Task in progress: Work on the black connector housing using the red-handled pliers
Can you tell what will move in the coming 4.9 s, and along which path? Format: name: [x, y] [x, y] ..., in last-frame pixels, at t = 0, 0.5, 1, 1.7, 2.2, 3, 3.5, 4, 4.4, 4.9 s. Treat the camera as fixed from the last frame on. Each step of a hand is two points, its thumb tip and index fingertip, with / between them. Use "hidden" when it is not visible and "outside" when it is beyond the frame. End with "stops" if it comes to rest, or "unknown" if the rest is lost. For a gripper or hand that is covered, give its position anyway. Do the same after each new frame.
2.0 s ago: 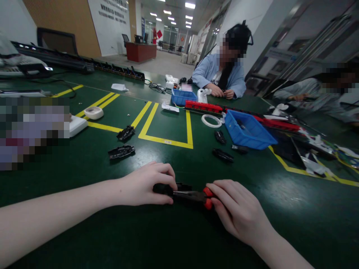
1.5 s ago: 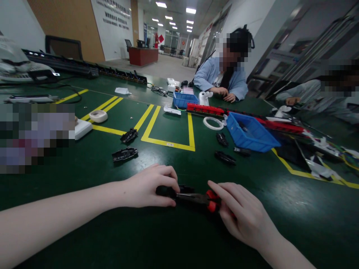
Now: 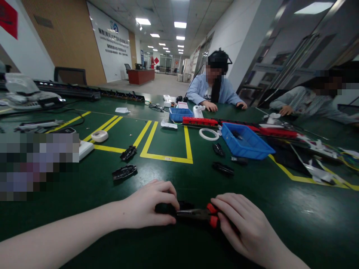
left hand: [174, 224]/[179, 213] [173, 221]/[178, 213] [171, 220]/[176, 212] [174, 222]/[184, 205] unknown
right hand: [222, 213]/[210, 201] [209, 226]/[207, 200] [204, 226]/[206, 204] [207, 224]/[207, 205] [208, 221]/[206, 203] [208, 223]/[206, 204] [208, 222]/[207, 203] [207, 220]/[207, 203] [209, 224]/[208, 205] [209, 224]/[207, 204]

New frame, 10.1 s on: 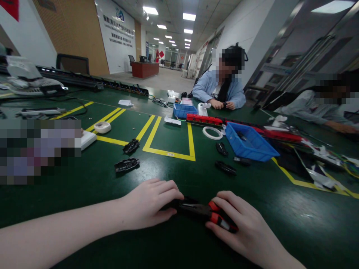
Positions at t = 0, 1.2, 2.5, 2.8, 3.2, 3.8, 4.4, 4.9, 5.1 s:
red-handled needle-nose pliers: [213, 212] [214, 212] [215, 202] [214, 203] [218, 202] [221, 203] [215, 196] [211, 195] [210, 199]
black connector housing: [181, 204] [182, 206] [179, 215] [180, 216] [179, 212] [177, 212] [174, 203] [172, 200] [170, 198]
left hand: [172, 209]/[183, 200] [170, 207]/[181, 204] [172, 205]/[177, 206] [172, 207]/[180, 207] [173, 216]/[187, 198] [173, 218]/[185, 200] [172, 209]/[179, 197] [172, 210]/[176, 193] [171, 206]/[170, 194]
right hand: [211, 219]/[210, 202] [213, 218]/[211, 201] [214, 208]/[212, 191] [213, 209]/[209, 188] [220, 211]/[224, 194] [226, 207]/[225, 200] [222, 210]/[218, 182] [216, 205]/[216, 184] [215, 210]/[215, 190]

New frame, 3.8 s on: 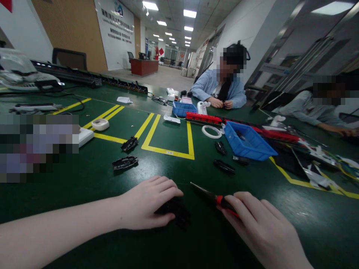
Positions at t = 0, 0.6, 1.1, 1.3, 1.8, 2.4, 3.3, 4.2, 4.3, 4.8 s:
red-handled needle-nose pliers: [220, 202] [214, 194] [210, 193] [208, 197] [206, 210] [205, 211] [205, 218] [208, 222] stops
black connector housing: [176, 210] [172, 201] [171, 198] [169, 196] [165, 199] [166, 199] [167, 202] [169, 209] [169, 209] [170, 213]
left hand: [172, 216]/[184, 198] [170, 207]/[178, 195] [171, 208]/[175, 191] [170, 205]/[169, 193] [170, 210]/[159, 198] [170, 210]/[161, 197] [169, 216]/[162, 201] [168, 225]/[167, 205] [168, 224]/[168, 204] [169, 228]/[178, 203]
right hand: [225, 206]/[224, 199] [220, 208]/[217, 180] [215, 204]/[215, 183] [213, 208]/[214, 189] [214, 220]/[211, 193] [214, 222]/[209, 194] [213, 231]/[207, 200] [218, 233]/[212, 202] [219, 233]/[212, 203] [218, 234]/[209, 202]

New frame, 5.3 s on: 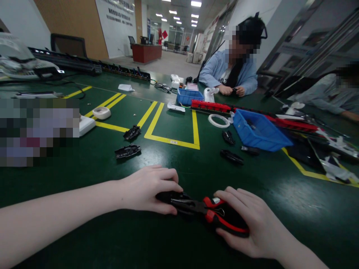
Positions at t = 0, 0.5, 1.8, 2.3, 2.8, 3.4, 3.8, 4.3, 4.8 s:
red-handled needle-nose pliers: [211, 210] [214, 210] [216, 207] [217, 203] [217, 202] [218, 204] [215, 205] stops
black connector housing: [176, 201] [176, 200] [181, 198] stops
left hand: [174, 211]/[181, 194] [174, 212]/[180, 194] [172, 203]/[180, 196] [174, 195]/[180, 194] [174, 195]/[178, 194] [175, 197]/[180, 194] [175, 201]/[182, 195] stops
right hand: [223, 223]/[213, 192] [225, 223]/[216, 192] [227, 218]/[220, 191] [227, 215]/[221, 190] [226, 215]/[220, 189] [229, 216]/[221, 189] [226, 219]/[218, 188] [225, 218]/[216, 188] [225, 216]/[217, 188]

